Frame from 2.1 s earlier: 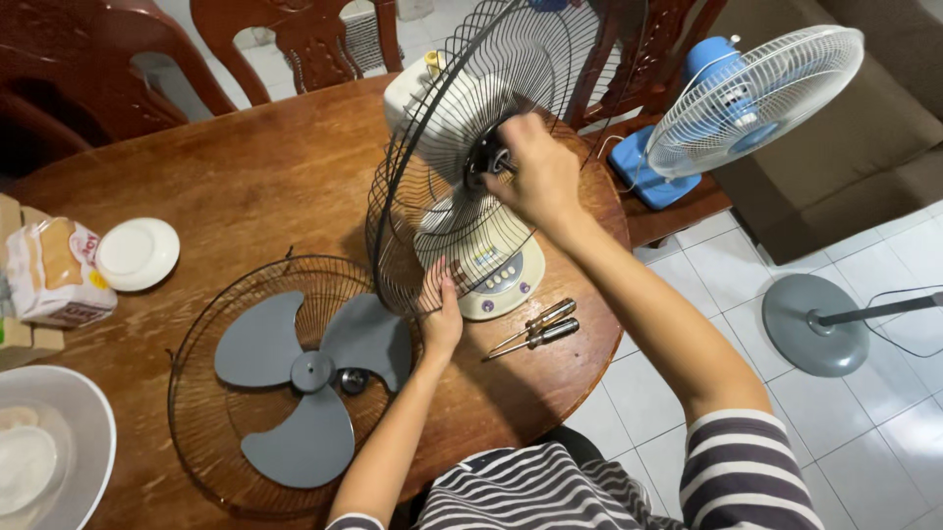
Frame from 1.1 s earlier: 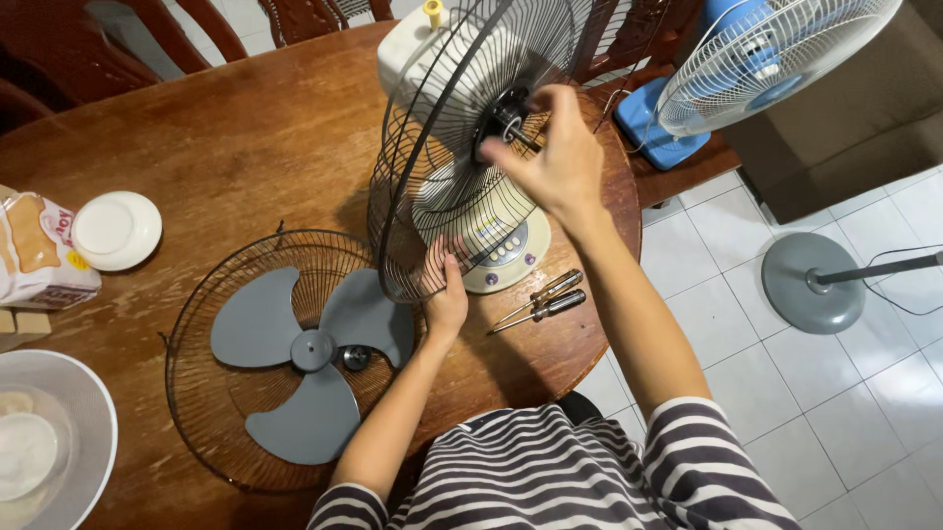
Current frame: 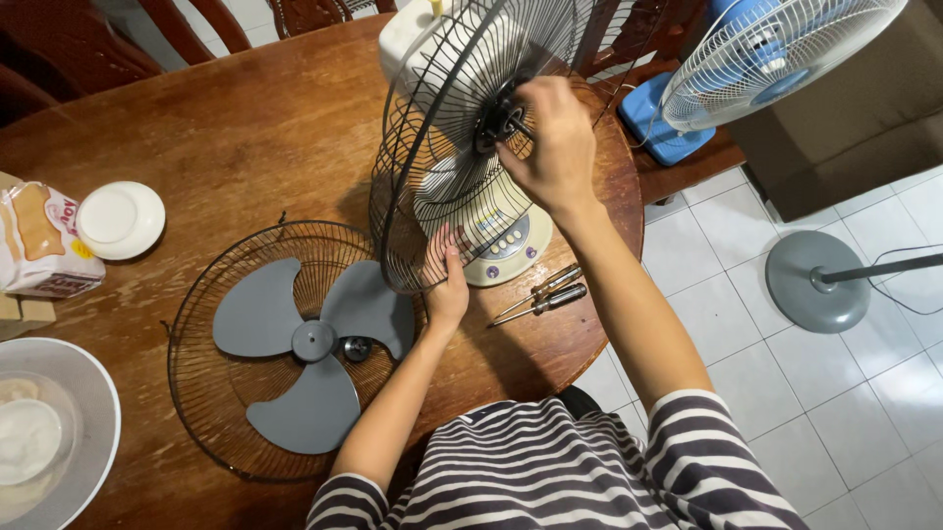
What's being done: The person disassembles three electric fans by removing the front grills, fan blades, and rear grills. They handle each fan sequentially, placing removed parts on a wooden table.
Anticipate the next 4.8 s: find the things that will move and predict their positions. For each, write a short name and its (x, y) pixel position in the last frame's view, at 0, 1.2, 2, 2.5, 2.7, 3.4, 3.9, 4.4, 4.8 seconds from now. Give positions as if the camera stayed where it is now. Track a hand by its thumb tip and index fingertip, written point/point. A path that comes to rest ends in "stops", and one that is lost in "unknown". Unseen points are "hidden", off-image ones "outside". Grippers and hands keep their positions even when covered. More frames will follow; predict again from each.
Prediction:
right hand: (497, 141)/(528, 94) (497, 143)/(507, 104) (509, 142)/(502, 108) (506, 138)/(505, 110) (513, 134)/(503, 121) (488, 147)/(531, 98) (489, 148)/(526, 95) (490, 139)/(529, 102) (497, 150)/(506, 108)

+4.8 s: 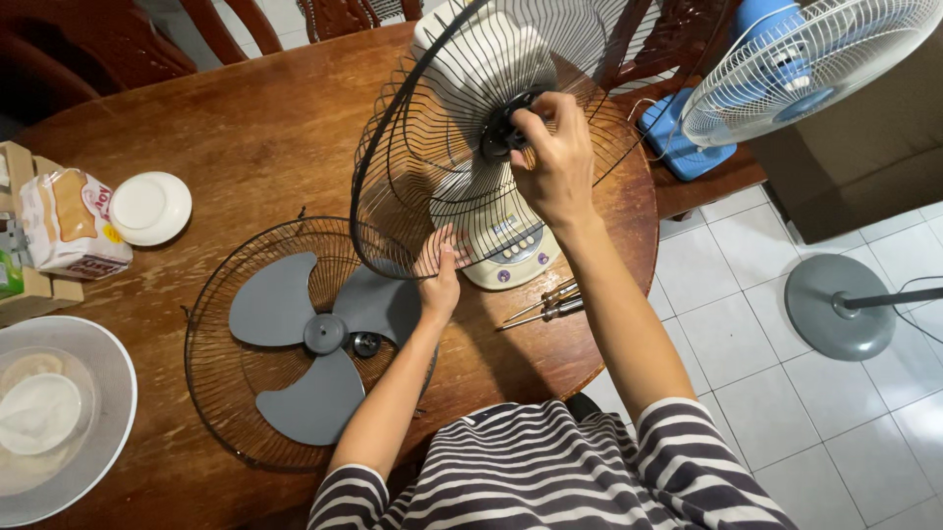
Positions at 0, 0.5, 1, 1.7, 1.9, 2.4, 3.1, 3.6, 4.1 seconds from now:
black wire rear fan grill: (491, 125) (494, 122) (508, 127) (500, 199) (418, 289) (209, 388) (215, 389) (213, 376) (213, 376)
black plastic grill lock nut: (516, 127) (519, 122) (535, 127) (526, 204) (448, 288) (263, 361) (266, 363) hidden hidden
cream desk fan body: (488, 177) (488, 177) (488, 177) (488, 177) (488, 177) (488, 177) (488, 177) (488, 177) (392, 233)
left hand: (446, 246)/(449, 228) (446, 243)/(450, 225) (446, 240)/(451, 224) (426, 284)/(436, 278) (376, 364)/(384, 350) (273, 485)/(281, 464) (280, 480)/(291, 463) (259, 481)/(249, 517) (389, 232)/(358, 219)
right hand: (510, 155)/(522, 114) (514, 143)/(535, 107) (527, 153)/(535, 126) (519, 217)/(530, 198) (448, 301)/(447, 285) (278, 377)/(246, 356) (279, 372)/(254, 354) (371, 297)/(359, 278) (466, 262)/(464, 254)

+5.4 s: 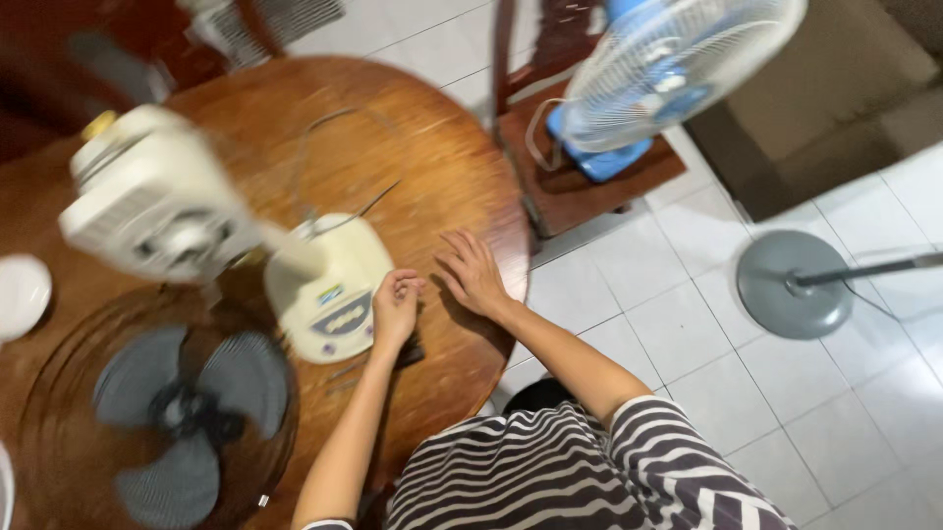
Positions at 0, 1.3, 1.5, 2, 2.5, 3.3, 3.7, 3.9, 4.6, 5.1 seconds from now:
left hand: (414, 284)/(414, 275) outside outside outside outside outside outside outside (504, 109)/(504, 125) (506, 109)/(511, 126)
right hand: (443, 275)/(437, 255) outside outside (649, 156)/(652, 142) (637, 207)/(633, 192) (638, 207)/(632, 189) (755, 48)/(749, 51) outside (702, 7)/outside (680, 16)/outside

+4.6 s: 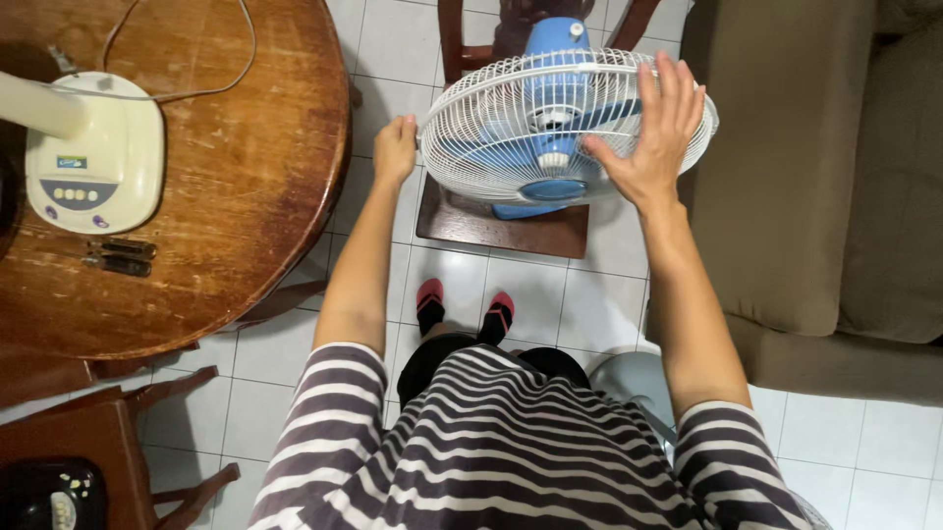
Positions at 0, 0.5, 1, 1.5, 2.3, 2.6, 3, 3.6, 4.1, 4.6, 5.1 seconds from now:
left hand: (410, 116)/(411, 131) (415, 116)/(419, 136) (414, 118)/(412, 138) (489, 77)/(485, 76) (606, 114)/(603, 75) (607, 114)/(602, 78) (606, 105)/(599, 76) (601, 100)/(593, 76) (592, 106)/(585, 82) (597, 106)/(590, 81) (603, 115)/(597, 89)
right hand: (590, 135)/(655, 67) (565, 131)/(639, 55) (563, 134)/(637, 61) (585, 138)/(660, 66) (656, 126)/(657, 145) (652, 129)/(657, 158) (651, 131)/(656, 155) (650, 136)/(652, 157) (664, 154)/(647, 160) (587, 202)/(567, 218) (577, 214)/(561, 229)

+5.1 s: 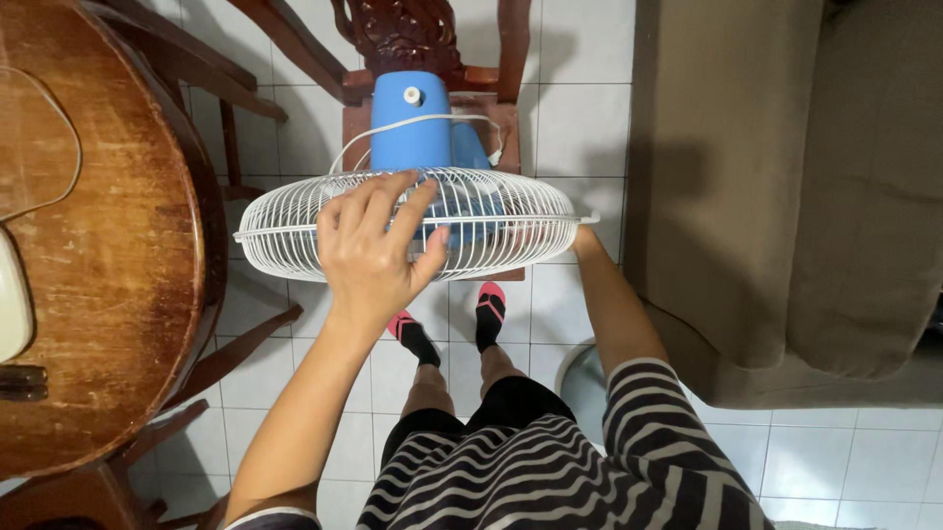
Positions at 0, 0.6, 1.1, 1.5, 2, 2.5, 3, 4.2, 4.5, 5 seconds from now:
white front fan grill with blue center: (410, 247) (410, 247) (410, 247) (410, 247) (410, 247) (410, 247) (410, 247) (410, 247) (410, 247) (408, 203)
left hand: (441, 223)/(427, 185) (430, 220)/(415, 183) (421, 217)/(390, 169) (250, 218)/(266, 213) (388, 177)/(403, 167) (391, 181)/(405, 173) (396, 175)/(409, 167) (393, 189)/(402, 182) (326, 211)/(333, 204) (233, 178)/(254, 162)
right hand: (533, 192)/(516, 206) (524, 202)/(513, 213) (563, 174)/(562, 166) (494, 243)/(516, 209) (397, 257)/(400, 199) (407, 262)/(408, 200) (396, 278)/(397, 215) (443, 269)/(457, 182) (518, 306)/(565, 271) (639, 181)/(628, 164)

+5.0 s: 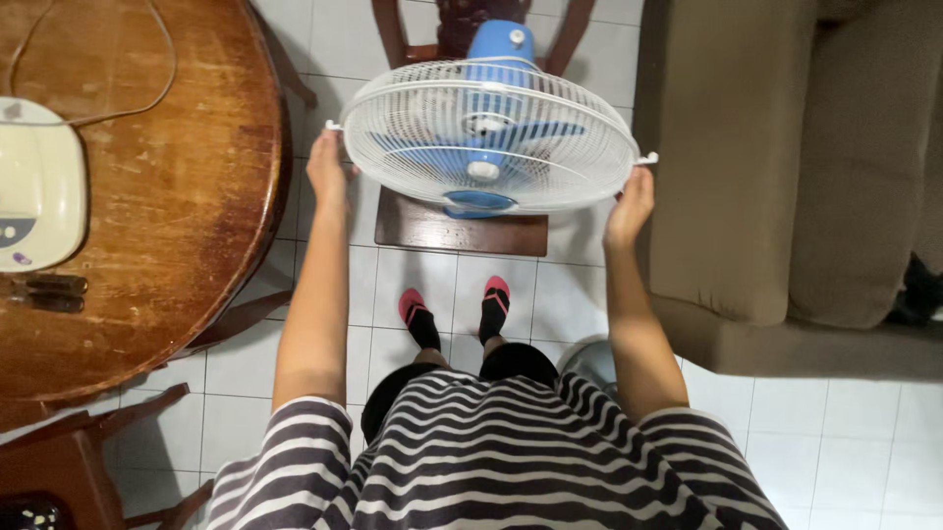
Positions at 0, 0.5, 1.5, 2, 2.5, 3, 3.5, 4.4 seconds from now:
white front fan grill with blue center: (485, 152) (485, 157) (493, 165) (464, 183) (141, 247) (210, 213) (226, 185) (268, 159)
left hand: (328, 130)/(341, 128) (329, 130)/(333, 132) (330, 141)/(333, 149) (286, 138)/(289, 147) outside (97, 335)/(98, 334) (158, 314)/(154, 316) (509, 101)/(518, 62)
right hand: (636, 172)/(626, 165) (628, 176)/(633, 167) (651, 156)/(643, 161) (638, 196)/(624, 205) (460, 152)/(445, 162) (375, 73)/(363, 84) (367, 113)/(360, 81) (562, 186)/(572, 193)

